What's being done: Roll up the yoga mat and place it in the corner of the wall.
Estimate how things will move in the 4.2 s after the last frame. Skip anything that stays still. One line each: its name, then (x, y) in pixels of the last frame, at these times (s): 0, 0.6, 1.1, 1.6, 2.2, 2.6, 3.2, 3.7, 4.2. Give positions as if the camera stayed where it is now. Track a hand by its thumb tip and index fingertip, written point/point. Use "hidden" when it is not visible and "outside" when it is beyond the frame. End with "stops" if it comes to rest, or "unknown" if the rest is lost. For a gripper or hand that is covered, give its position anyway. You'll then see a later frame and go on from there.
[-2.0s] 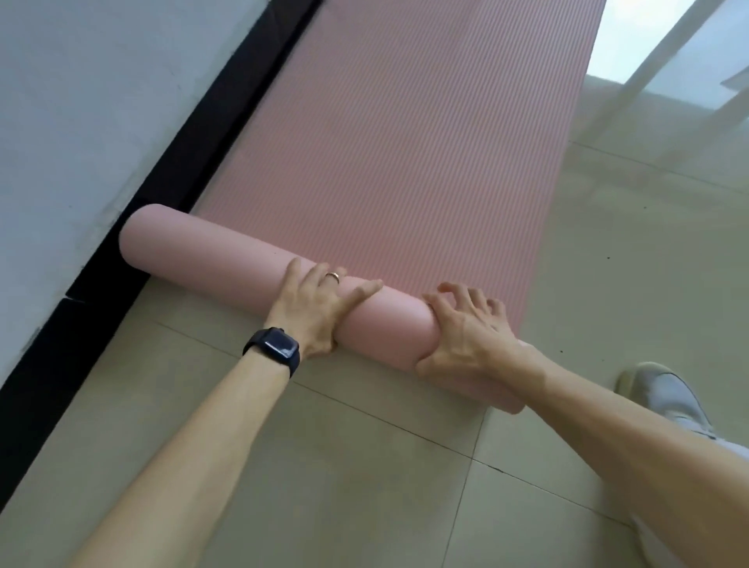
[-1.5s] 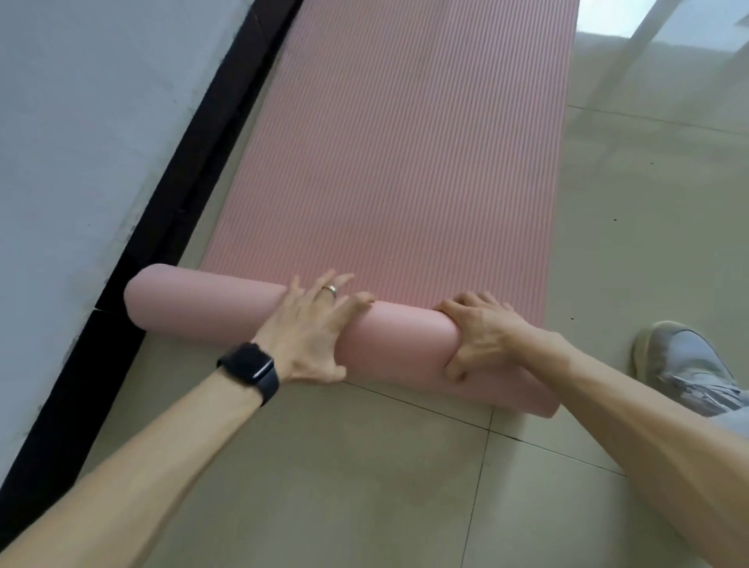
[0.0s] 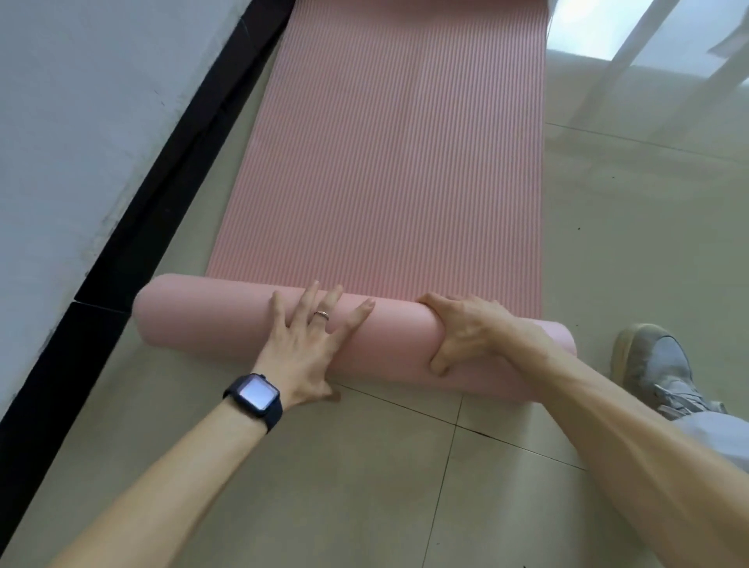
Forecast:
pink yoga mat: (374, 246) (364, 244) (376, 250) (375, 287) (370, 264) (368, 240) (369, 314) (350, 292) (338, 257)
left hand: (339, 387)/(364, 294) (344, 384)/(367, 292) (356, 358)/(376, 285) (378, 439)/(378, 346) (368, 395)/(359, 299) (347, 324)/(358, 244) (378, 415)/(355, 329) (351, 348)/(327, 260) (304, 312)/(306, 234)
right hand: (432, 367)/(415, 304) (434, 383)/(419, 313) (446, 387)/(429, 302) (458, 398)/(419, 324) (422, 361)/(408, 280) (434, 340)/(408, 255) (447, 364)/(389, 288) (412, 352)/(383, 270) (398, 327)/(359, 238)

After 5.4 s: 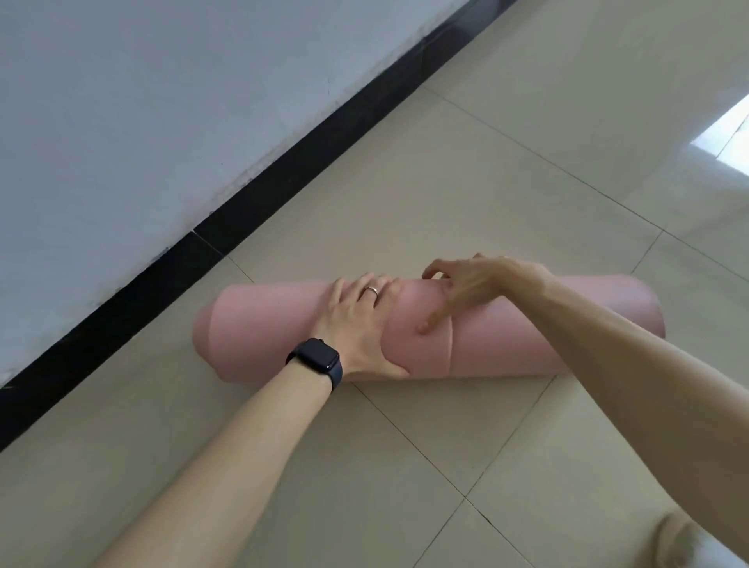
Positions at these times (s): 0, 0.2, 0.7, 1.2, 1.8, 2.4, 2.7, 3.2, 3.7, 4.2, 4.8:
pink yoga mat: (428, 329) (449, 340) (434, 361) (413, 383) (330, 48) (233, 112) (217, 88) outside hidden hidden hidden
left hand: (412, 373)/(400, 276) (417, 385)/(411, 291) (337, 337)/(258, 354) (340, 314)/(239, 356) (404, 94)/outside unknown
right hand: (417, 327)/(425, 279) (430, 337)/(431, 288) (419, 388)/(434, 305) (425, 380)/(449, 319) unknown

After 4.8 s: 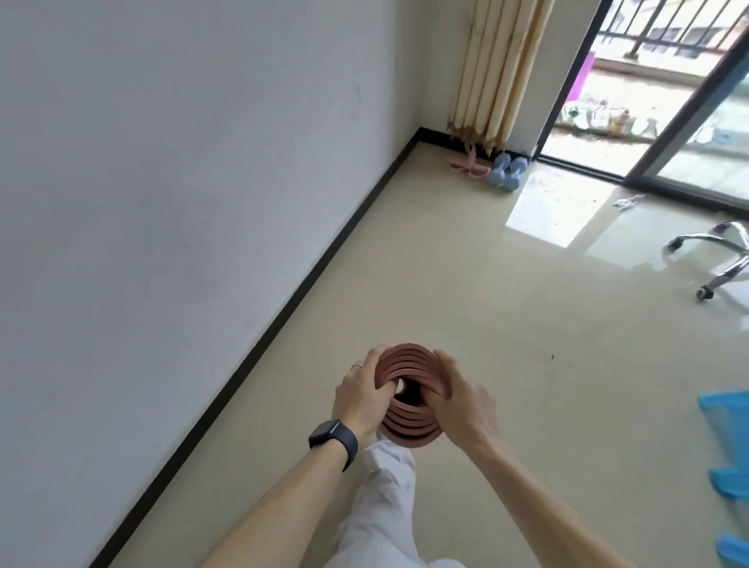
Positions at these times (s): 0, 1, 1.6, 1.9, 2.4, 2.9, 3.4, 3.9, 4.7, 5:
pink yoga mat: (411, 395) (483, 108) (464, 44) (457, 33) (445, 47) (438, 45) (439, 46) (436, 49) (442, 37) (442, 37)
left hand: (397, 380)/(393, 345) (475, 100)/(470, 94) (458, 40)/(451, 38) (454, 32)/(442, 35) (439, 46)/(434, 46) (434, 44)/(427, 41) (436, 51)/(433, 46) (436, 50)/(432, 49) outside outside
right hand: (431, 387)/(434, 349) (492, 104)/(496, 97) (470, 40)/(472, 35) (464, 27)/(465, 25) (450, 42)/(450, 43) (441, 44)/(447, 42) (444, 42)/(449, 39) (444, 45)/(446, 45) outside outside

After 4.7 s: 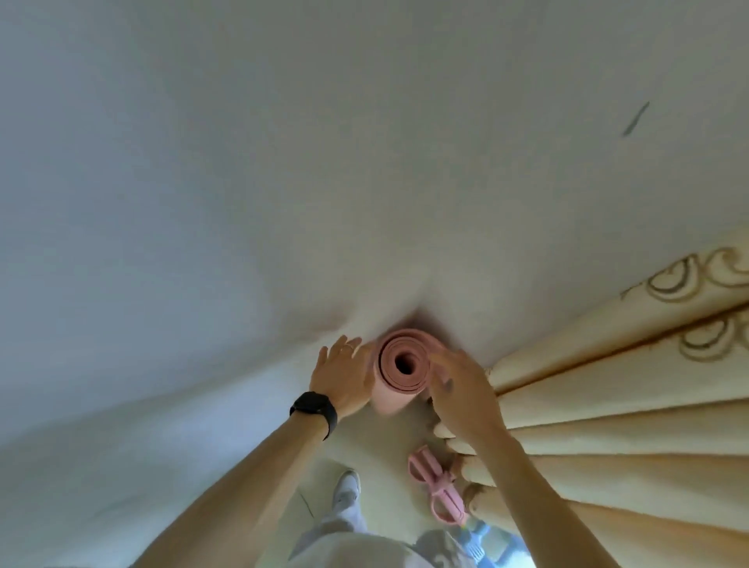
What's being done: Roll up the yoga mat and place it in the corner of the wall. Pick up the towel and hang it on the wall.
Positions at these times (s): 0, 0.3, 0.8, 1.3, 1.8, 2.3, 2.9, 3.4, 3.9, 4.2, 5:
left hand: (369, 365)/(371, 336) (278, 394)/(271, 355) outside unknown
right hand: (431, 367)/(421, 350) (381, 385)/(366, 360) outside unknown

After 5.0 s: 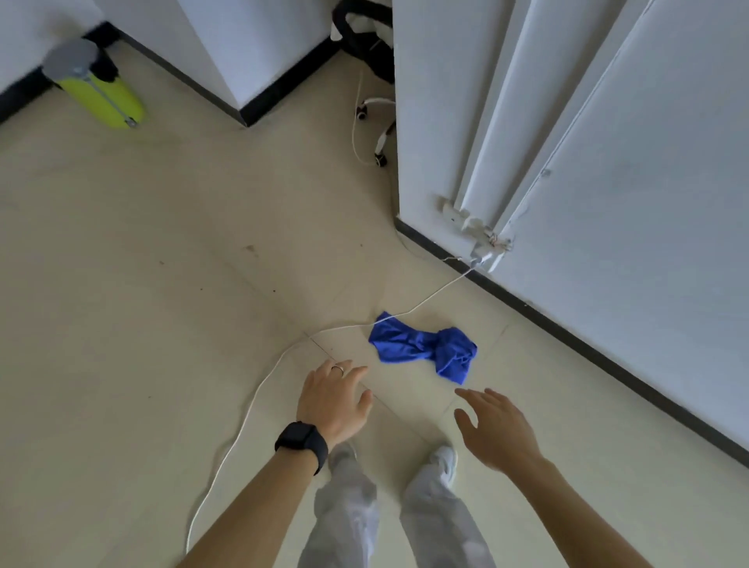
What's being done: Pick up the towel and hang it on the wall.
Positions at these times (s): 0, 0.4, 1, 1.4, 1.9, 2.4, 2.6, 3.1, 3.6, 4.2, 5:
blue towel: (424, 347) (424, 347) (427, 351) (430, 372) (527, 359) outside outside hidden hidden hidden hidden
left hand: (369, 393)/(367, 369) (385, 381)/(388, 366) (397, 372)/(404, 359) (401, 354)/(403, 354) (445, 309)/(462, 305) outside outside unknown
right hand: (458, 406)/(457, 384) (442, 394)/(448, 382) (440, 389)/(444, 371) (468, 387)/(473, 382) (594, 403)/(603, 379) outside unknown

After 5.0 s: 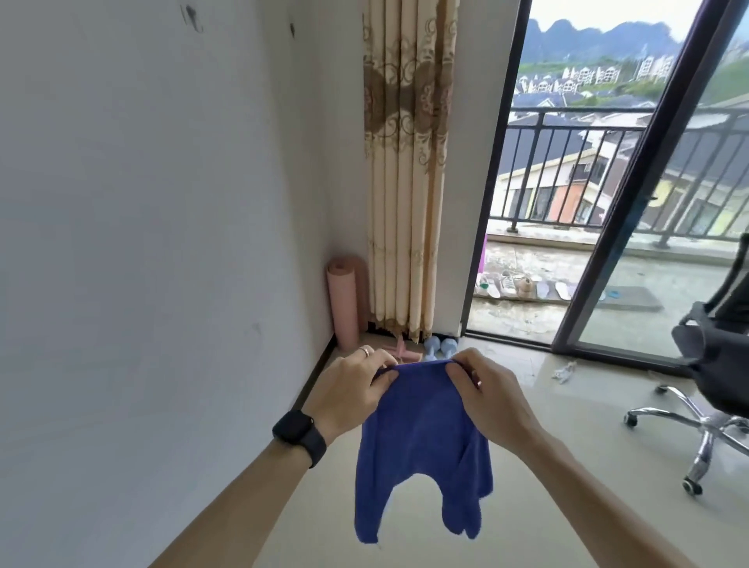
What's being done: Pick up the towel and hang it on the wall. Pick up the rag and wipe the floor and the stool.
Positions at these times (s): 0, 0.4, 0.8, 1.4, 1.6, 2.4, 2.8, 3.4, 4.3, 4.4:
blue towel: (423, 439) (443, 316) (442, 252) (336, 206) (306, 182) (242, 113) (246, 133) (227, 115) hidden hidden
left hand: (394, 369)/(394, 367) (373, 296)/(376, 295) (356, 251)/(355, 253) (289, 178)/(287, 179) (283, 133)/(280, 137) (205, 18)/(197, 21) (230, 68)/(216, 46) (264, 197)/(247, 185) (560, 305)/(570, 315) (607, 308)/(625, 318)
right hand: (454, 366)/(449, 376) (456, 265)/(452, 268) (427, 221)/(424, 224) (323, 163)/(323, 165) (290, 128)/(289, 132) (215, 22)/(210, 24) (230, 63)/(218, 49) (278, 190)/(264, 173) (491, 266)/(495, 285) (537, 274)/(546, 291)

